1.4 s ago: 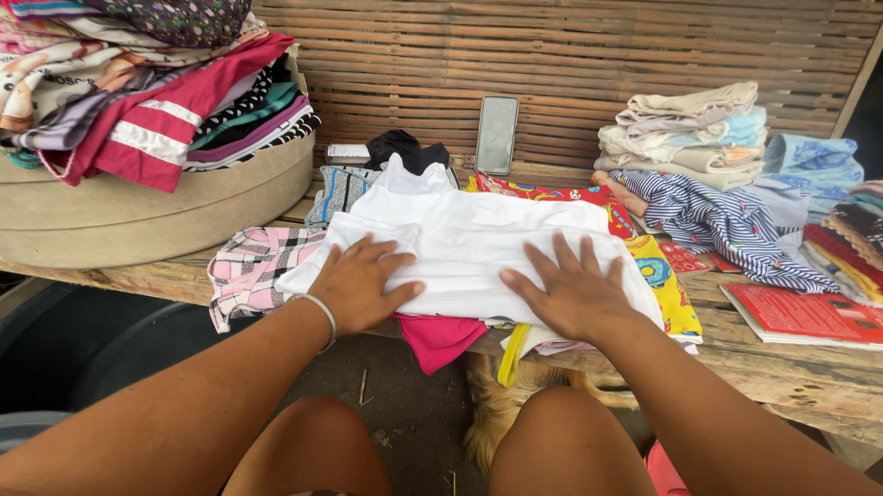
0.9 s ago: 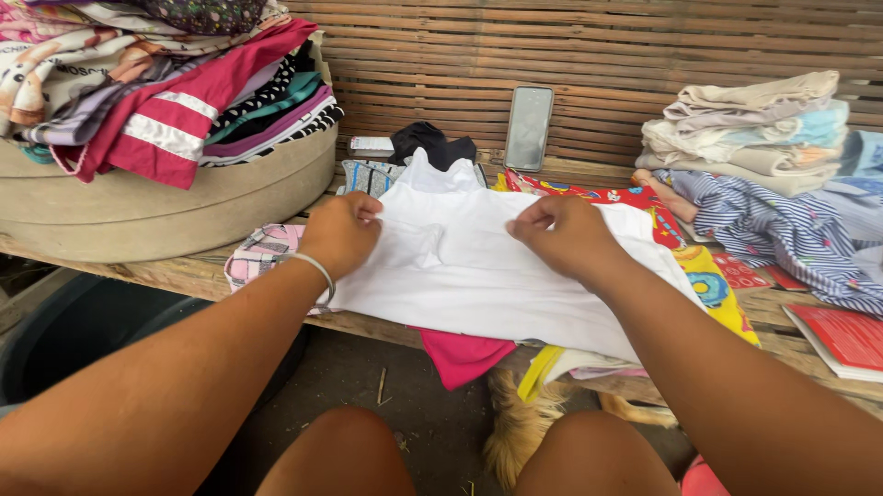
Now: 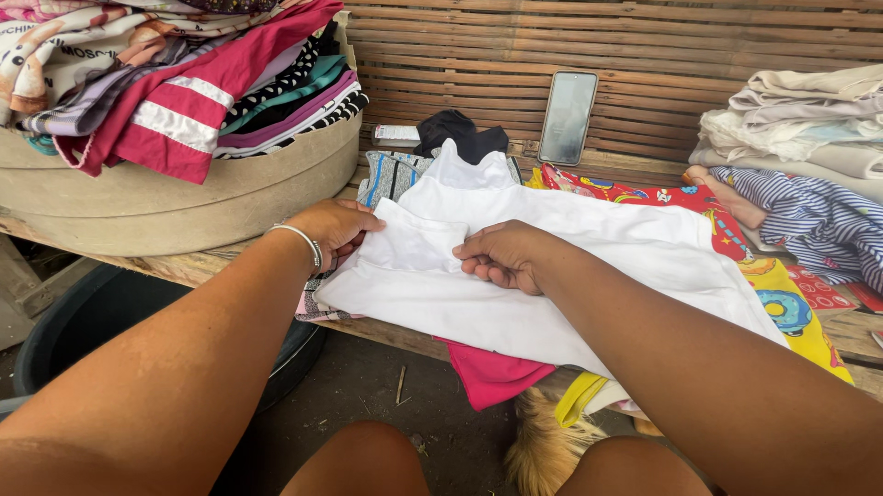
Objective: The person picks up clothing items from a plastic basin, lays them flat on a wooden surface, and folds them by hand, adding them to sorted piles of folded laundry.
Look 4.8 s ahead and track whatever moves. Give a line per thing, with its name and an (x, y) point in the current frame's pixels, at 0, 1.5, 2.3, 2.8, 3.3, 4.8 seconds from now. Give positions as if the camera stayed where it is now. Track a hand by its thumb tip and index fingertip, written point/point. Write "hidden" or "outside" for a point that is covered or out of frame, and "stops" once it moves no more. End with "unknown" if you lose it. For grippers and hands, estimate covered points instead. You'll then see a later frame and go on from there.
white T-shirt with Riders print: (531, 276) (548, 272) (564, 266) (533, 273) (535, 276) (539, 296)
left hand: (384, 224)/(380, 219) (389, 253)/(387, 228) (436, 287)/(438, 245) (406, 160)/(408, 154) (440, 180)/(415, 174) (392, 241)/(389, 210)
right hand: (457, 253)/(464, 254) (448, 272)/(442, 271) (481, 288)/(456, 282) (651, 223)/(652, 201) (660, 223)/(672, 214) (482, 277)/(492, 255)

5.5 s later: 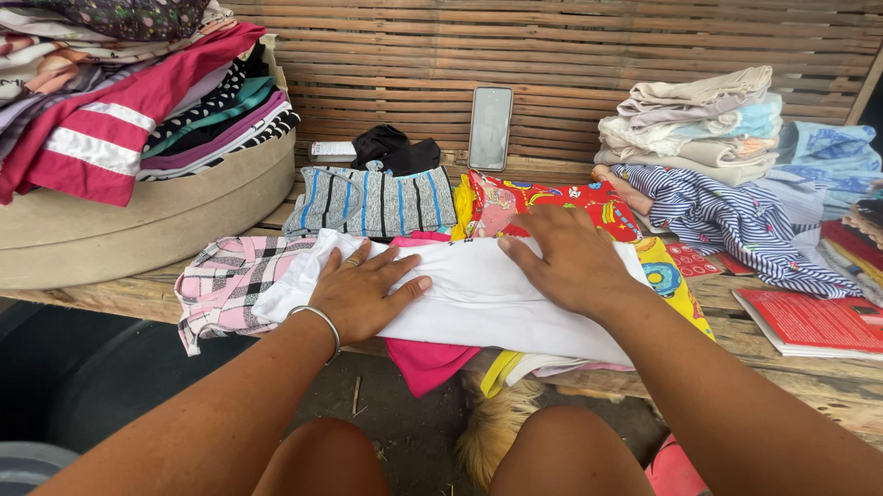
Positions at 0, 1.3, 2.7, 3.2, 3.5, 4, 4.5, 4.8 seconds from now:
white T-shirt with Riders print: (462, 293) (461, 290) (370, 277) (411, 205) (493, 216) (529, 249) (530, 278) (506, 284)
left hand: (427, 287)/(415, 255) (531, 284)/(495, 232) (371, 250)/(352, 204) (347, 238)/(350, 224) (420, 182)/(420, 169) (481, 241)/(471, 203) (472, 274)/(464, 243) (474, 275)/(463, 246)
right hand: (503, 245)/(509, 233) (601, 266)/(596, 256) (443, 299)/(420, 282) (454, 134)/(452, 129) (581, 172)/(573, 181) (612, 238)/(596, 221) (623, 184)/(625, 189) (524, 264)/(526, 245)

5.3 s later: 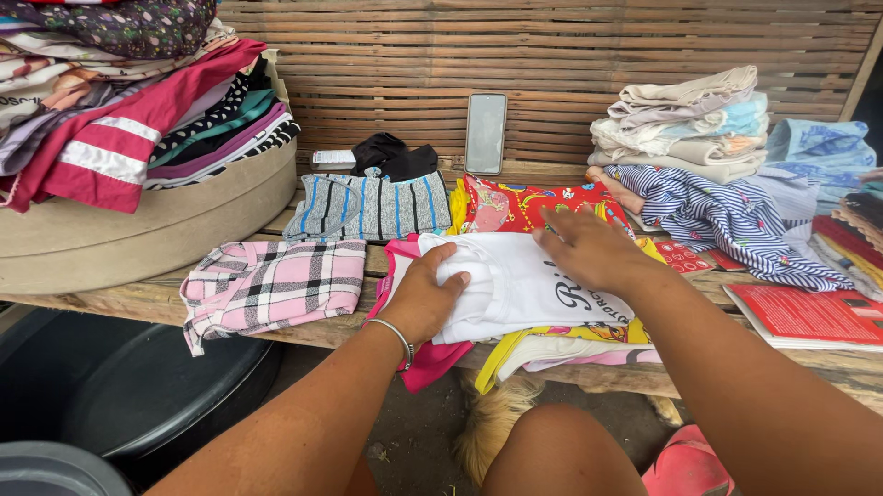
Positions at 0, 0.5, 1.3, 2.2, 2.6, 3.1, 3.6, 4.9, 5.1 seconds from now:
right hand: (539, 235)/(549, 212) (502, 258)/(514, 234) (521, 288)/(525, 252) (606, 334)/(595, 272) (606, 329)/(592, 288) (601, 316)/(609, 307) (614, 319)/(623, 286) (499, 267)/(512, 238) (507, 268)/(514, 243)

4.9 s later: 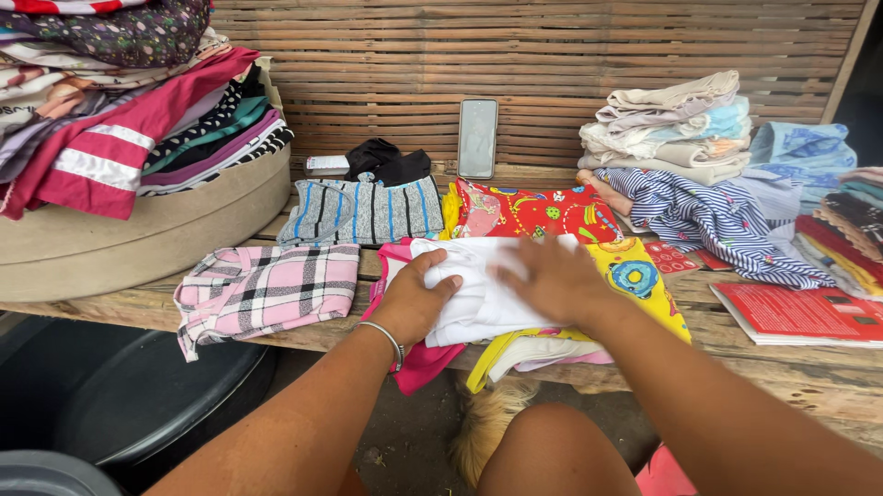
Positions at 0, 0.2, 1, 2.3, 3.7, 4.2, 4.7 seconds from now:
white T-shirt with Riders print: (494, 289) (491, 288) (495, 289) (501, 290) (542, 214) (524, 213) (532, 208)
left hand: (460, 281)/(448, 257) (460, 283)/(447, 259) (459, 283)/(445, 258) (457, 285)/(445, 260) (398, 211)/(392, 198) (367, 234)/(368, 222) (409, 276)/(408, 253)
right hand: (490, 271)/(503, 242) (499, 272)/(505, 248) (518, 264)/(532, 243) (582, 274)/(598, 271) (487, 219)/(505, 194) (573, 205)/(583, 193) (568, 193)/(572, 196)

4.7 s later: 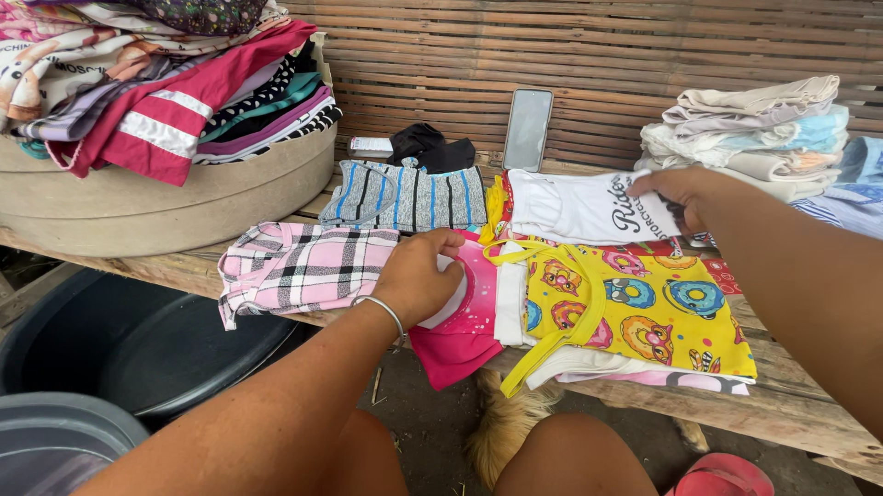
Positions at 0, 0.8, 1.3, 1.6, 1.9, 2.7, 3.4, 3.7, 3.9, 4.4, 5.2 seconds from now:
white T-shirt with Riders print: (586, 207) (423, 75) (401, 190) (380, 185) (386, 188) (386, 188) (409, 188) (463, 151) (542, 139) (598, 161) (476, 107)
pink plaid garment: (310, 269) (310, 269) (310, 269) (310, 269) (294, 264) (296, 266) (298, 263) (294, 178) (323, 139) (386, 137) (413, 196)
left hand: (458, 268)/(459, 244) (341, 251)/(339, 228) (269, 271)/(264, 247) (268, 280)/(267, 260) (244, 289)/(246, 272) (264, 282)/(263, 265) (367, 293)/(366, 265) (251, 162)/(271, 182) (238, 63)/(272, 70) (444, 118)/(430, 114) (359, 149)/(361, 157)
right hand: (628, 195)/(630, 198) (465, 40)/(452, 40) (461, 189)/(461, 183) (416, 205)/(428, 177) (329, 312)/(323, 267) (352, 243)/(351, 237) (440, 180)/(439, 183) (492, 128)/(475, 124) (572, 120)/(558, 115) (633, 138)/(619, 137) (509, 76)/(490, 75)

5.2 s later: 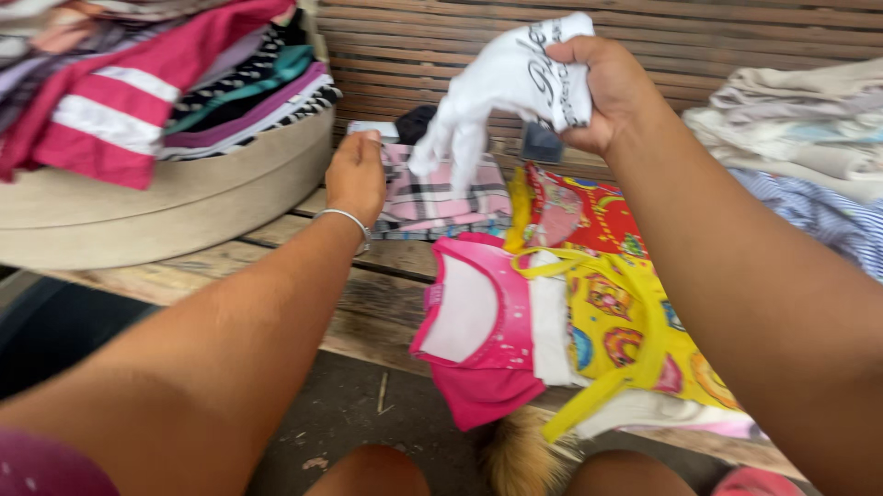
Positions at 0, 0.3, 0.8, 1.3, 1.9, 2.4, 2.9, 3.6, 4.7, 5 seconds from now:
white T-shirt with Riders print: (508, 85) (446, 163) (391, 155) stops
pink plaid garment: (435, 193) (396, 195) stops
left hand: (372, 136)/(374, 144) (264, 160)/(262, 157) (67, 293)/(41, 280) outside outside outside outside outside outside outside
right hand: (554, 49)/(530, 48) (493, 146)/(484, 151) (357, 175)/(354, 132) outside outside outside outside outside outside outside

